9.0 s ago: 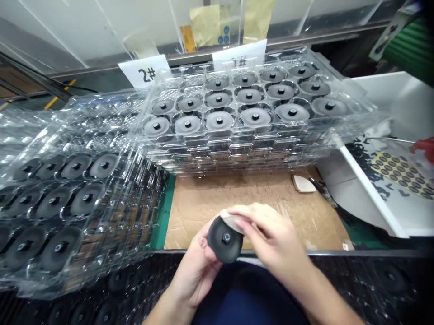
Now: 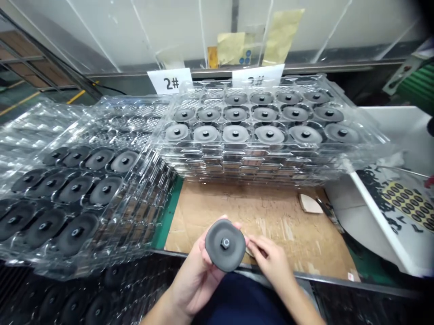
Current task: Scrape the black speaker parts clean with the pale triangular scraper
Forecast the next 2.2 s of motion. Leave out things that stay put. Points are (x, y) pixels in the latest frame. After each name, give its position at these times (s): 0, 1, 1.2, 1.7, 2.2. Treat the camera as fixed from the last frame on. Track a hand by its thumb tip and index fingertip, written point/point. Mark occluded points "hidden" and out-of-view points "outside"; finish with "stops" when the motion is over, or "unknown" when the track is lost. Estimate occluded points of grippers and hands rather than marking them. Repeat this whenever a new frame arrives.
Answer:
black round speaker part: (225, 245) (218, 248) (222, 249) (250, 254) (241, 271)
pale triangular scraper: (250, 249) (256, 228) (251, 229) stops
left hand: (213, 248)/(225, 221) (217, 250)/(220, 220) (207, 248)/(228, 226) (253, 277)/(233, 218) (255, 300)/(229, 215)
right hand: (253, 239)/(247, 237) (255, 227)/(251, 221) (255, 228)/(251, 218) (273, 249)/(267, 241) (257, 283)/(249, 265)

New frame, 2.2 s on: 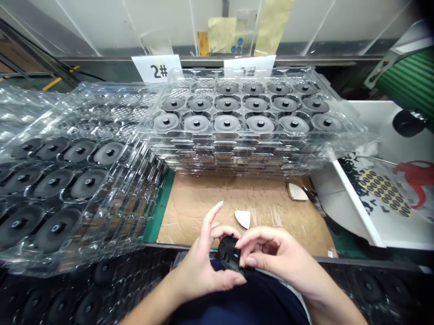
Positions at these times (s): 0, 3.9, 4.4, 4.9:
black round speaker part: (232, 255) hidden (207, 207) (226, 190)
pale triangular scraper: (243, 218) (243, 218) (241, 217) (219, 190)
right hand: (246, 263)/(240, 248) outside (245, 222)/(243, 212) (228, 197)/(217, 184)

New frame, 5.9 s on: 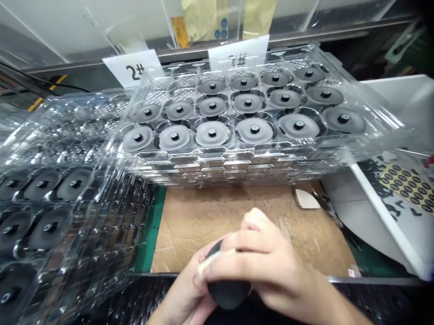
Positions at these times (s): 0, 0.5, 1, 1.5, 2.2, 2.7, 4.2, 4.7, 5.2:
black round speaker part: (227, 282) (222, 272) (205, 269) (209, 289) outside outside (201, 283) (197, 279) (204, 316)
pale triangular scraper: (210, 265) (248, 234) (245, 221) (199, 285) outside (250, 254) (262, 260) outside (250, 246)
left hand: (219, 274)/(237, 241) (195, 277)/(227, 239) (188, 274)/(208, 244) (203, 286)/(210, 242) outside/(235, 294) outside/(220, 275) (188, 292)/(205, 245) (208, 302)/(209, 254) (196, 324)/(218, 266)
right hand: (227, 279)/(207, 281) (252, 230)/(244, 219) (244, 229)/(239, 218) (222, 298)/(206, 273) outside (253, 259)/(244, 247) (260, 267)/(253, 243) outside/(174, 320) (253, 248)/(242, 237)

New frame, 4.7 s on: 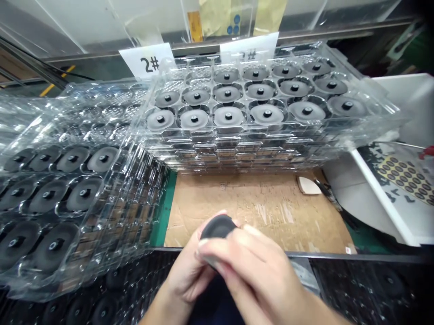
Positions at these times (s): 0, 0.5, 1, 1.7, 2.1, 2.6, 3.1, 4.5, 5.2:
black round speaker part: (218, 233) (228, 255) (230, 240) (218, 218) (219, 219) (213, 224) (210, 220) hidden (220, 254)
pale triangular scraper: (209, 255) (260, 217) (278, 238) (264, 225) (264, 222) (230, 238) (227, 234) (218, 258) hidden
left hand: (229, 248)/(227, 216) (223, 256)/(236, 224) (221, 253)/(227, 215) (209, 223)/(205, 200) (211, 225)/(206, 201) (212, 230)/(203, 204) (204, 226)/(199, 200) unknown
right hand: (230, 262)/(208, 249) (263, 216)/(253, 209) (279, 244)/(268, 229) (267, 228)/(258, 219) (263, 226)/(254, 213) (238, 241)/(222, 234) (235, 225)/(223, 222) (239, 267)/(213, 266) (244, 228)/(235, 225)

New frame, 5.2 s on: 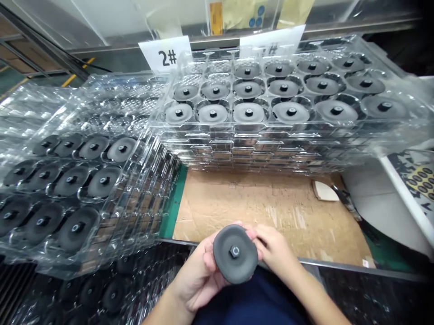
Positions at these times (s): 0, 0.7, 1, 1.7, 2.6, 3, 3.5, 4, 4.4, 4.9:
black round speaker part: (235, 254) (236, 270) (237, 277) (230, 242) (243, 255) (242, 255) (241, 254) (240, 249) (240, 246) (241, 238)
pale triangular scraper: hidden hidden hidden (280, 247) (282, 250) (281, 250) (281, 249) (283, 243) (240, 240) (290, 242)
right hand: (255, 230)/(245, 225) (241, 270)/(217, 277) (243, 273)/(219, 284) (283, 241)/(269, 230) (285, 248)/(273, 232) (283, 247)/(270, 232) (283, 246)/(270, 231) (287, 243)/(276, 229) (259, 251)/(235, 238) (289, 243)/(279, 228)

